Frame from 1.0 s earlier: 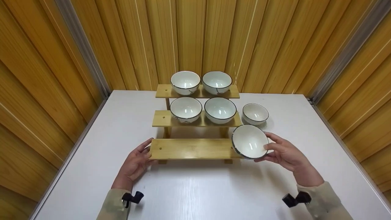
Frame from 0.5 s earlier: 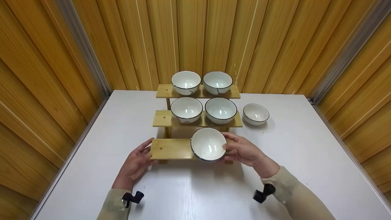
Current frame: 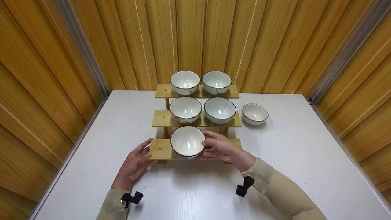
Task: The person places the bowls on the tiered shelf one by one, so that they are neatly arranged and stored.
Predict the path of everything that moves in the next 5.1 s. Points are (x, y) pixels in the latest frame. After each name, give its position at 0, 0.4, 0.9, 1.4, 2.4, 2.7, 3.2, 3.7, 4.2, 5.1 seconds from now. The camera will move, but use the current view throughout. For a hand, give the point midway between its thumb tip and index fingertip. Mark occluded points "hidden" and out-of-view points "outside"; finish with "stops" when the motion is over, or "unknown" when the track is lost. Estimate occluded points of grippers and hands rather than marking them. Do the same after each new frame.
white bowl with dark rim: (255, 114) (255, 114) (255, 114) (255, 114) (255, 114) (255, 114) (255, 114) (254, 114) (257, 117) (253, 136)
right hand: (204, 140) (201, 140) (205, 141) (231, 137) (275, 116) (274, 116) (268, 116) (268, 118) (270, 120) (265, 135)

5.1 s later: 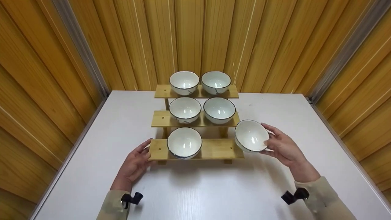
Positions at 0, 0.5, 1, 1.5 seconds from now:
white bowl with dark rim: (252, 136) (228, 143) (219, 142) (220, 143)
right hand: (264, 135) (241, 140) (234, 139) (233, 140)

